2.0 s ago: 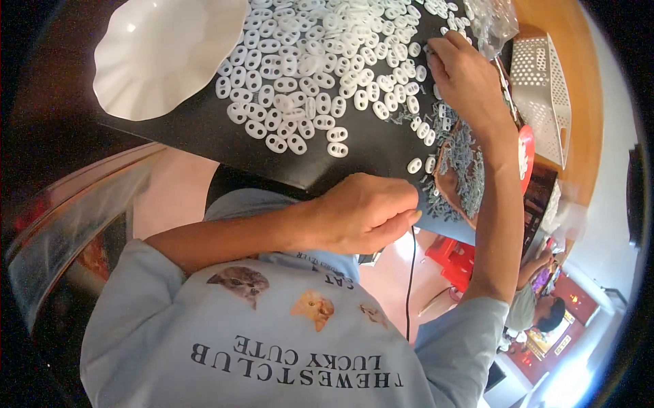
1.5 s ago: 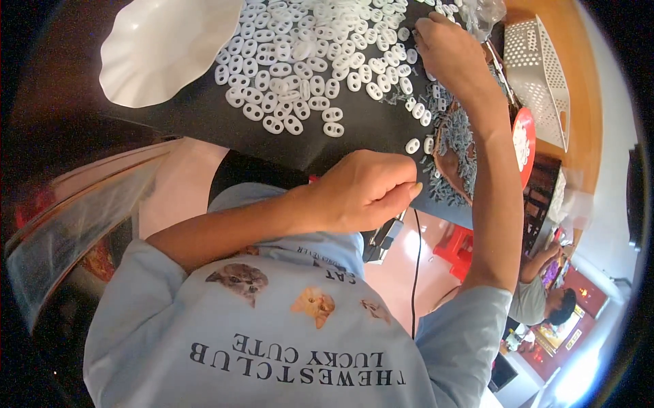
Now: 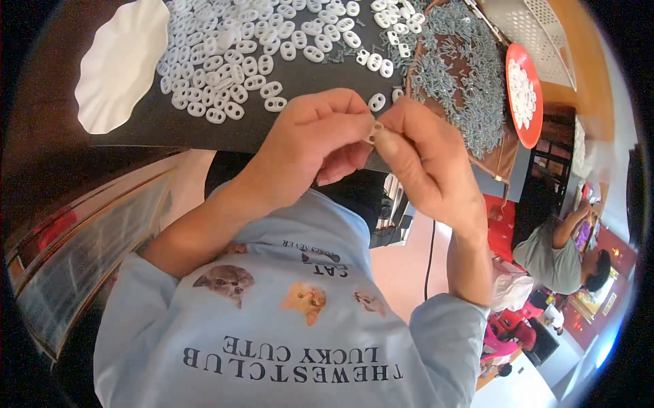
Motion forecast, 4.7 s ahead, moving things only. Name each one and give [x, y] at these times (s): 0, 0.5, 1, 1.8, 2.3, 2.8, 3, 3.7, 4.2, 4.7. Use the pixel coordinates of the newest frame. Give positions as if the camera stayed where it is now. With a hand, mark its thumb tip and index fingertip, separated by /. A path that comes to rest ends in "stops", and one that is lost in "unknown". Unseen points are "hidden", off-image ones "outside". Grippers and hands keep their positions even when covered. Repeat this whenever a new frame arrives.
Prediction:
white two-hole plastic cord lock piece: [375, 133] [396, 124] [394, 143] [385, 137] [383, 140] [381, 139] [381, 131] [378, 121] [383, 119] [385, 120]
left hand: [366, 117]/[365, 138] [382, 122]/[375, 150] [384, 148]/[380, 150] [379, 134]/[374, 146] [376, 139]/[372, 151] [374, 137]/[372, 147] [370, 129]/[373, 138] [368, 112]/[388, 120] [373, 114]/[393, 114] [375, 114]/[392, 116]
right hand: [377, 145]/[385, 137] [393, 136]/[400, 134] [448, 122]/[446, 109] [474, 76]/[470, 68] [467, 69]/[464, 58] [466, 68]/[465, 59] [481, 73]/[482, 69] [401, 116]/[403, 103] [412, 118]/[415, 119] [400, 120]/[403, 121]

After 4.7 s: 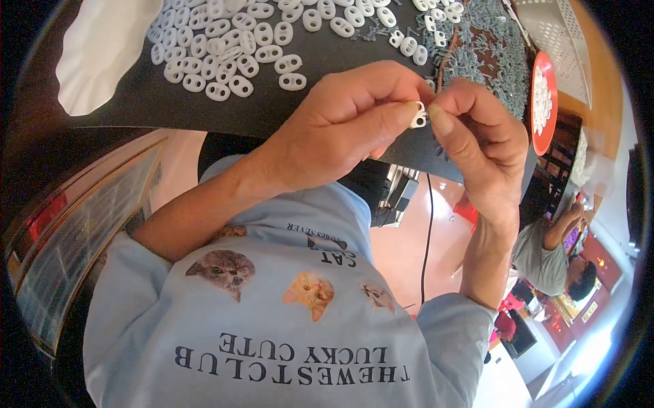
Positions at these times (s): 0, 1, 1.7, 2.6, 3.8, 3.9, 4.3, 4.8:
white two-hole plastic cord lock piece: [419, 115] [416, 121] [407, 114] [411, 115] [407, 120] stops
left hand: [411, 107]/[426, 110] [414, 117]/[407, 132] [401, 110]/[398, 126] [403, 109]/[398, 127] [397, 114]/[395, 124] [397, 114]/[394, 125] stops
right hand: [435, 118]/[438, 119] [431, 119]/[432, 127] [420, 105]/[421, 120] [458, 101]/[450, 102] [498, 77]/[493, 55] [501, 68]/[496, 47] [493, 71]/[485, 51] [501, 65]/[497, 45]

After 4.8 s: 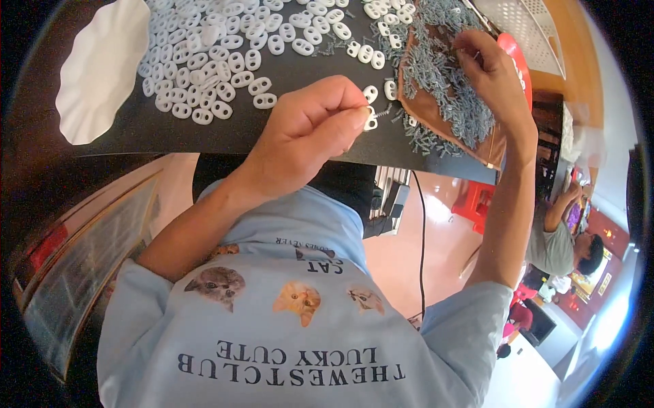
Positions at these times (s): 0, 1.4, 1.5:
right hand: [464, 56]/[457, 36] [383, 115]/[386, 118] [381, 114]/[384, 118]

